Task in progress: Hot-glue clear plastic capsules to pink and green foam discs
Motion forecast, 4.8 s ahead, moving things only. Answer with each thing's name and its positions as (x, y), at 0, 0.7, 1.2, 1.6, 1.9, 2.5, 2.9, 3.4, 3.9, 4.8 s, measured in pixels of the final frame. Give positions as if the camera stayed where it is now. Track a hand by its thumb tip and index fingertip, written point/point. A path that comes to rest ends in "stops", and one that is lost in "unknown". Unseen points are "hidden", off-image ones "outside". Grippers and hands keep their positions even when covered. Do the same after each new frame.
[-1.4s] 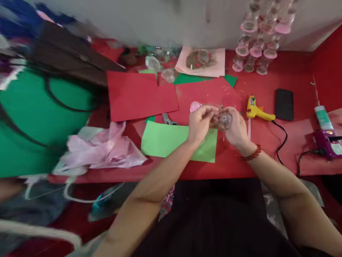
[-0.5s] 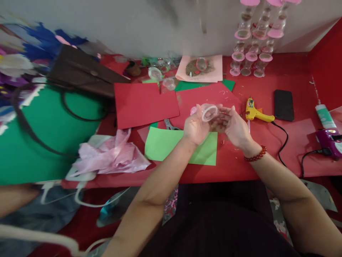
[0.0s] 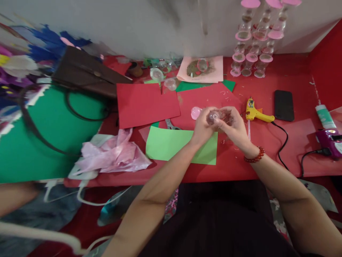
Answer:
clear plastic capsule cup: (213, 118) (214, 121) (215, 119) (214, 118) (215, 119) (221, 109) stops
right hand: (214, 119)/(220, 112) (214, 118)/(216, 117) (213, 117)/(217, 117) (216, 115)/(215, 116) (213, 116)/(217, 115) (226, 107)/(226, 106) (222, 112)/(223, 107) (219, 112)/(220, 107) (223, 109)/(218, 105) (225, 106)/(218, 104)

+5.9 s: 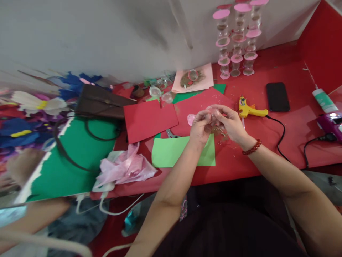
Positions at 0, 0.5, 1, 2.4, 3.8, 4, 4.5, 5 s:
clear plastic capsule cup: (213, 114) (211, 112) (216, 111) (219, 114) stops
left hand: (212, 112)/(208, 113) (206, 110)/(203, 108) (210, 107)/(211, 107) (215, 114)/(216, 109) (217, 113)/(217, 108) (215, 114)/(216, 108) (215, 113)/(218, 108) (214, 113)/(216, 115)
right hand: (212, 110)/(209, 108) (215, 109)/(213, 108) (213, 110)/(219, 116) (213, 113)/(220, 118) (215, 112)/(225, 118) (215, 111)/(224, 117) (215, 112)/(223, 118) (219, 109)/(224, 116)

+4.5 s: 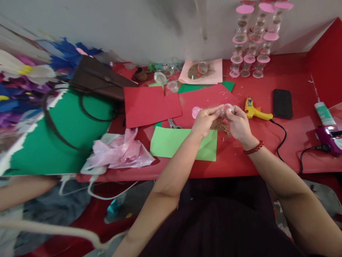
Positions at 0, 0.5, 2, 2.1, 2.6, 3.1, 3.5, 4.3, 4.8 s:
left hand: (222, 110)/(225, 106) (223, 109)/(224, 112) (220, 111)/(222, 116) (220, 110)/(220, 115) (219, 108)/(218, 107) (220, 109)/(220, 112) (217, 102)/(216, 110) (225, 108)/(219, 111) (224, 114)/(221, 110)
right hand: (224, 108)/(230, 116) (228, 106)/(232, 114) (226, 107)/(230, 114) (227, 106)/(229, 113) (229, 104)/(233, 111) (229, 105)/(232, 113) (228, 104)/(232, 113) (228, 106)/(232, 113) (233, 104)/(236, 111)

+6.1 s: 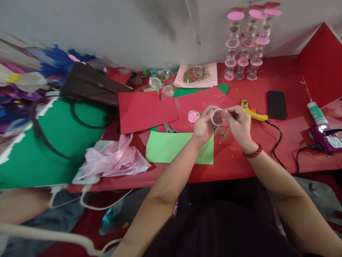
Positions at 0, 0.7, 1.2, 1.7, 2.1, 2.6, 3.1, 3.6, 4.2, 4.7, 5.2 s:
clear plastic capsule cup: (217, 117) (218, 119) (222, 119) (221, 117) (220, 119) (219, 116) (221, 117) (221, 117) (221, 117) (221, 114) (223, 121)
left hand: (215, 108)/(217, 111) (215, 109)/(217, 112) (217, 109)/(221, 112) (216, 108)/(219, 110) (220, 109)/(218, 112) (217, 111)/(217, 108) (218, 111)/(218, 109) (223, 117)/(221, 111) (220, 115)/(220, 111) (219, 113)/(216, 108) (223, 114)/(217, 116)
right hand: (223, 110)/(223, 115) (222, 109)/(225, 116) (228, 110)/(228, 117) (228, 106)/(228, 112) (223, 112)/(223, 116) (237, 101)/(235, 112) (222, 107)/(224, 112) (227, 112)/(222, 113) (226, 113)/(221, 112) (230, 103)/(227, 109) (226, 112)/(224, 116)

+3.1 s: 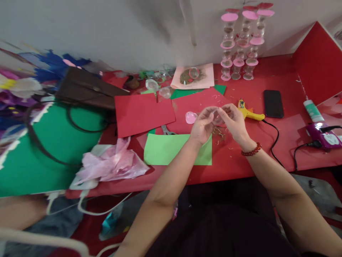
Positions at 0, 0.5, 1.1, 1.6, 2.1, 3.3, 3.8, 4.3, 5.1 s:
clear plastic capsule cup: (218, 117) (218, 118) (218, 118) (217, 115) (221, 122) (220, 120) (222, 122) (224, 122) (220, 119)
left hand: (215, 112)/(215, 109) (220, 117)/(218, 112) (217, 115)/(217, 111) (216, 113)/(213, 109) (220, 115)/(215, 117) (220, 117)/(220, 113) (225, 119)/(219, 118) (225, 121)/(220, 116) (222, 118)/(218, 113)
right hand: (219, 108)/(221, 112) (224, 112)/(218, 113) (223, 113)/(218, 113) (227, 103)/(224, 109) (223, 112)/(221, 117) (220, 112)/(218, 116) (222, 112)/(220, 116) (229, 102)/(229, 111) (222, 111)/(219, 112)

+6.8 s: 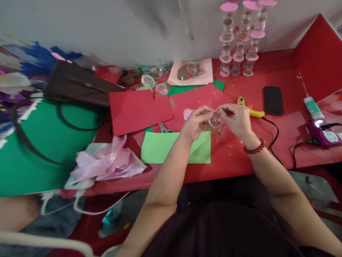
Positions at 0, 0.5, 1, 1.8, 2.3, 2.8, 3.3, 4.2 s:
clear plastic capsule cup: (215, 119) (214, 113) (215, 113) (221, 118) (217, 116) (222, 118) (216, 112) (222, 118)
left hand: (216, 113)/(212, 113) (209, 107)/(209, 106) (212, 111)/(213, 107) (221, 116)/(218, 113) (217, 114)/(213, 111) (227, 119)/(220, 115) (214, 109)/(211, 106) (225, 118)/(218, 115)
right hand: (221, 111)/(217, 114) (226, 100)/(225, 105) (220, 106)/(221, 104) (226, 102)/(226, 108) (217, 109)/(218, 106) (227, 104)/(226, 110) (228, 99)/(227, 104) (225, 108)/(223, 113)

